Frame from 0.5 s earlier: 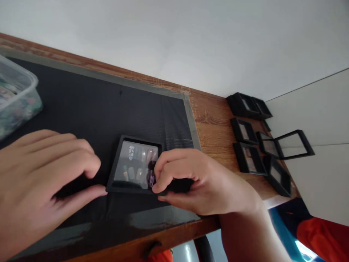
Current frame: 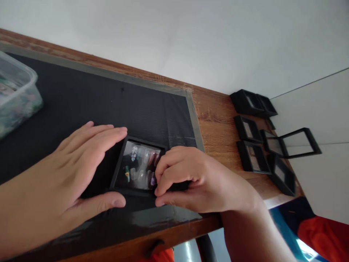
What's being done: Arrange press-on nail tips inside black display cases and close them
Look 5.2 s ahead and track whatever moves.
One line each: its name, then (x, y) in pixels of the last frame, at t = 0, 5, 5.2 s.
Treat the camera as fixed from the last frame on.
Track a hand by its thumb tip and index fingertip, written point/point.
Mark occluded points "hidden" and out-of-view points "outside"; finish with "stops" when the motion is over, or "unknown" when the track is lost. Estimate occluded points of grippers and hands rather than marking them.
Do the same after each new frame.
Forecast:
empty black display case: (248, 129) (228, 119) (227, 110)
right hand: (154, 209)/(159, 202) (230, 123)/(248, 119) (220, 117)/(252, 104)

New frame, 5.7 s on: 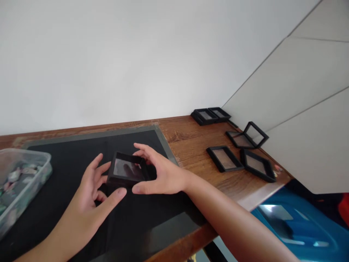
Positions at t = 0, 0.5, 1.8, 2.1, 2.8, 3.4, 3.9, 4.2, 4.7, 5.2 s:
empty black display case: (129, 170) (125, 176) (129, 183) (122, 196) (120, 196) (114, 209) (111, 203) (113, 204) (116, 203) (116, 203)
left hand: (122, 180)/(104, 156) (116, 190)/(121, 180) (111, 189)/(109, 197) unknown
right hand: (131, 194)/(132, 143) (125, 200)/(127, 149) (135, 176)/(139, 164) (119, 188)/(115, 165) (123, 212)/(131, 206) (116, 239)/(126, 225) (114, 224)/(123, 232) (112, 225)/(123, 234) (116, 230)/(127, 241) (125, 230)/(136, 241)

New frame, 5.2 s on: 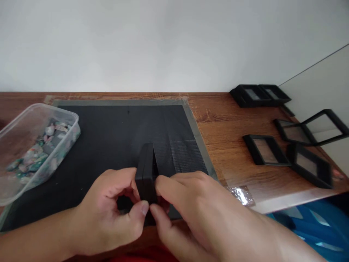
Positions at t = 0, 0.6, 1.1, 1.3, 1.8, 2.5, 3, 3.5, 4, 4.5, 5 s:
empty black display case: (147, 177) (143, 168) (142, 162) (142, 165) (141, 162) (153, 170) (137, 163) (141, 170) (142, 171) (146, 163) (146, 165)
left hand: (142, 193)/(139, 208) (142, 191)/(139, 204) (145, 185)/(138, 197) (145, 187)/(137, 198) (137, 169)/(137, 179) (141, 169)/(138, 172) (128, 164)/(125, 184) (163, 205)/(137, 191) (166, 226)/(135, 193) (142, 178)/(130, 196) (146, 187)/(139, 204)
right hand: (157, 205)/(171, 221) (162, 199)/(153, 213) (156, 190)/(148, 193) (155, 187)/(145, 189) (143, 179)/(144, 168) (167, 170)/(154, 162) (143, 165)/(144, 160) (138, 175)/(146, 168) (131, 172)/(149, 169) (127, 194)/(148, 182) (142, 202)/(151, 204)

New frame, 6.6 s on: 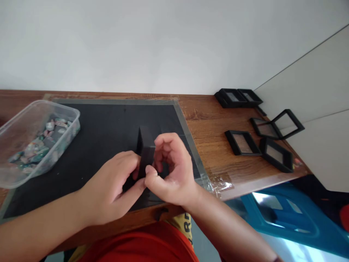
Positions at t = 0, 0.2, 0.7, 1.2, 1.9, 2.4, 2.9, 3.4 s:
empty black display case: (146, 151) (146, 146) (137, 141) (131, 144) (132, 148) (133, 156) (152, 140) (150, 149)
left hand: (146, 175)/(139, 180) (143, 170)/(139, 176) (128, 147)/(118, 128) (134, 154)/(134, 164) (135, 163)/(132, 172) (129, 173)/(129, 183) (122, 160)/(120, 173) (143, 178)/(149, 171)
right hand: (147, 168)/(155, 152) (151, 163)/(148, 138) (142, 152)/(150, 155) (134, 160)/(143, 161) (135, 171)/(144, 176) (132, 187)/(152, 185) (178, 126)/(182, 139) (151, 131)/(157, 137)

